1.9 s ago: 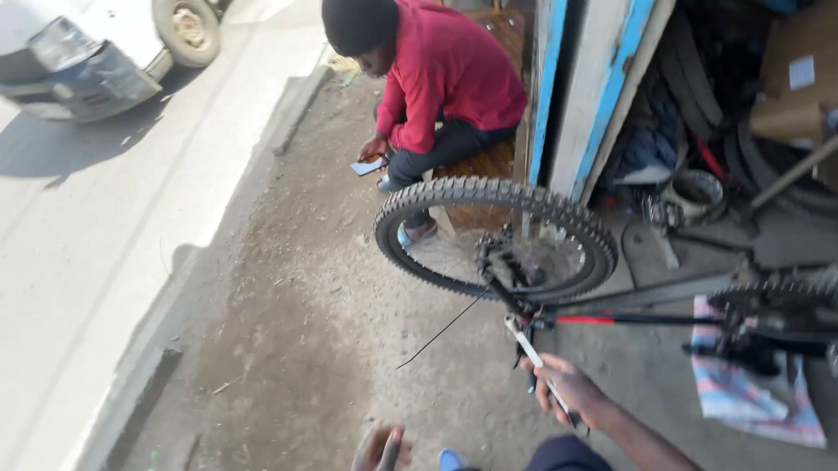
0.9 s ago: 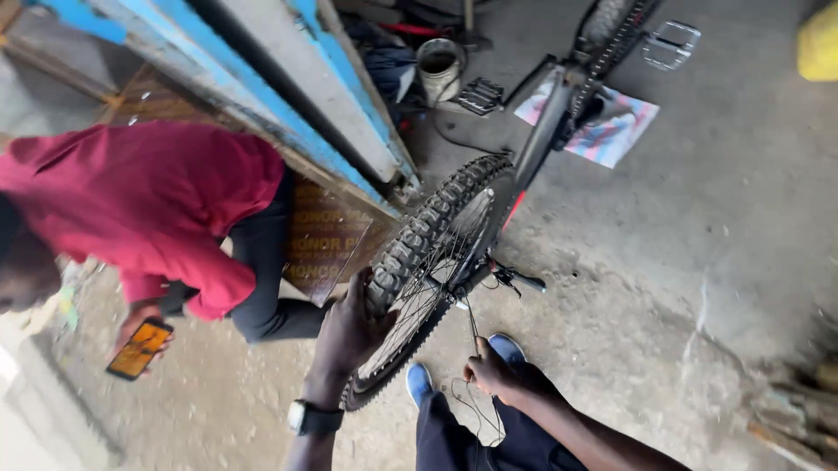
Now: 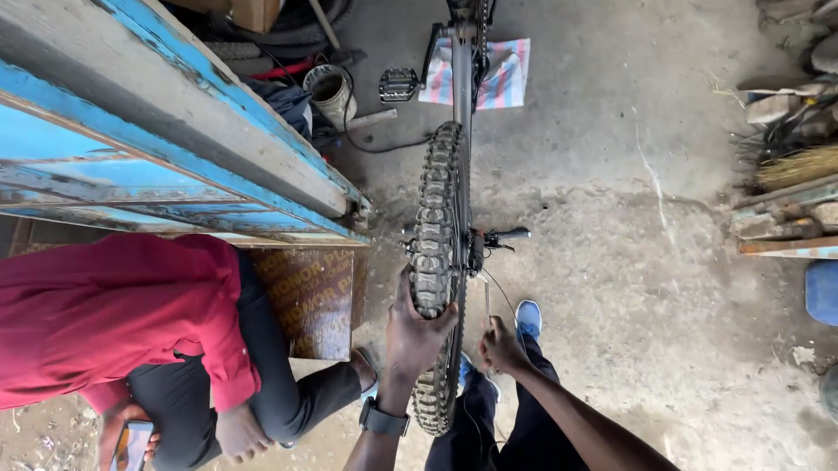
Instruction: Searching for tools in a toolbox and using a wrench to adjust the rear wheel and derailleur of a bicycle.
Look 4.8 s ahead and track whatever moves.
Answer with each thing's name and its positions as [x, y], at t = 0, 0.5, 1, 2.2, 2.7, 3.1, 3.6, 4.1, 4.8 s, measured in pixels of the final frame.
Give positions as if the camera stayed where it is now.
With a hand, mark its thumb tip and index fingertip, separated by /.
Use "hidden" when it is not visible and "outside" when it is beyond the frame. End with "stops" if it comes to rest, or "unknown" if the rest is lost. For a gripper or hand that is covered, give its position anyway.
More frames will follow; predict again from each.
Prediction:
silver offset ring wrench: [488, 309] [523, 317] [499, 302] [488, 309] [494, 282] [491, 235] [484, 304] [502, 305] [498, 312]
left hand: [458, 316]/[425, 269] [450, 320]/[414, 278] [456, 322]/[421, 278] [454, 305]/[447, 278] [451, 304]/[440, 279] [451, 307]/[440, 279] [446, 314]/[434, 276] [448, 310]/[438, 282] [447, 312]/[438, 286]
right hand: [486, 341]/[484, 323] [526, 329]/[522, 322] [501, 324]/[505, 296] [475, 341]/[477, 338] [493, 283]/[493, 274] [501, 207]/[491, 195] [474, 333]/[485, 306] [494, 271]/[489, 278] [479, 268]/[478, 277]

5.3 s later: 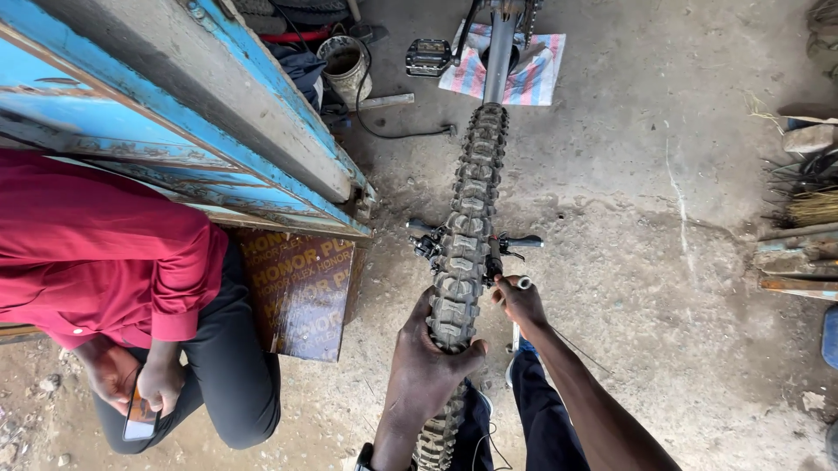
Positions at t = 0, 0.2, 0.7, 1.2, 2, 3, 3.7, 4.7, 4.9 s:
silver offset ring wrench: [516, 332] [512, 319] [514, 317] [515, 321] [519, 321] [809, 255] [752, 13] [458, 52] [436, 76]
bicycle front wheel with knobby tire: [462, 275] [459, 276] [461, 280] [456, 279] [455, 268] [479, 234] stops
left hand: [482, 344]/[466, 311] [480, 348]/[463, 315] [479, 360]/[462, 324] [476, 370]/[454, 322] [481, 369]/[423, 296] [721, 216]/[706, 192] [679, 51]/[662, 50] [565, 182]/[545, 218] [509, 175]/[501, 255]
right hand: [498, 278]/[495, 288] [493, 285]/[494, 284] [495, 289]/[496, 284] [492, 289]/[493, 285] [496, 274]/[493, 292] [802, 235]/[759, 238] [769, 34]/[730, 43] [476, 35]/[466, 63] [460, 51]/[450, 80]

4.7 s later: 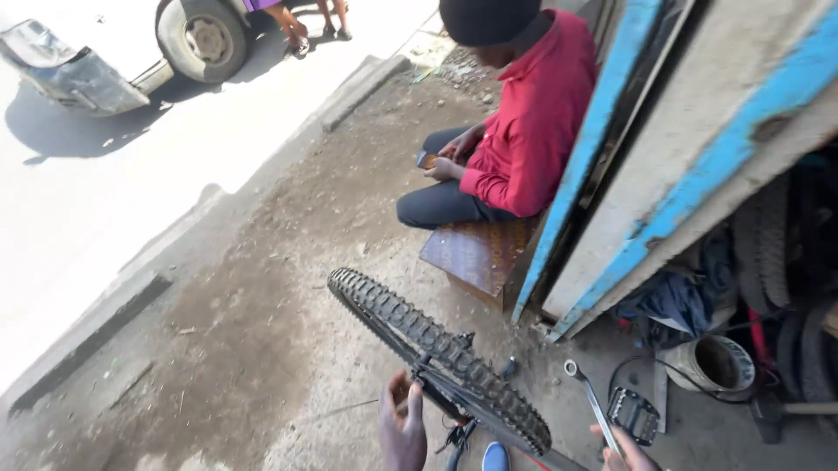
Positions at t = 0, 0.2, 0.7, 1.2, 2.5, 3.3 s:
silver offset ring wrench: [596, 409] [570, 374] [506, 319] [473, 318] [466, 326] [468, 328]
bicycle front wheel with knobby tire: [439, 360] [439, 360] [420, 339] [419, 346] [420, 350] [423, 356]
left hand: [417, 381]/[407, 368] [421, 329]/[393, 320] [449, 314]/[414, 312] [472, 325]/[438, 326] [476, 329]/[451, 327] [482, 350]/[446, 340]
right hand: [602, 428]/[588, 416] [582, 400]/[567, 388] [532, 335]/[519, 321] [497, 328]/[483, 320] [483, 336]/[480, 332] [486, 342]/[483, 335]

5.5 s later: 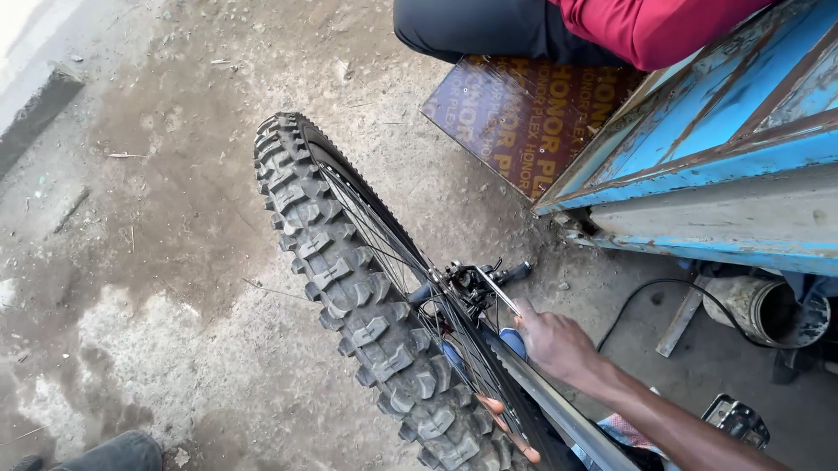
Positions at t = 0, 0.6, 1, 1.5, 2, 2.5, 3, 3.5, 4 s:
silver offset ring wrench: [500, 293] [491, 270] [491, 287] [498, 293] [505, 303] [501, 287] [538, 300] [525, 279] [507, 302]
bicycle front wheel with knobby tire: [393, 311] [400, 328] [411, 350] [436, 406] [456, 449] [451, 448] [461, 423] [455, 417] [405, 408]
right hand: [524, 327]/[514, 310] [529, 291]/[541, 300] [514, 330]/[517, 320] [501, 316]/[510, 325] [497, 324]/[503, 322] [513, 314]/[526, 324] [506, 304]/[513, 314] [496, 285]/[513, 292] [505, 319]/[504, 295]

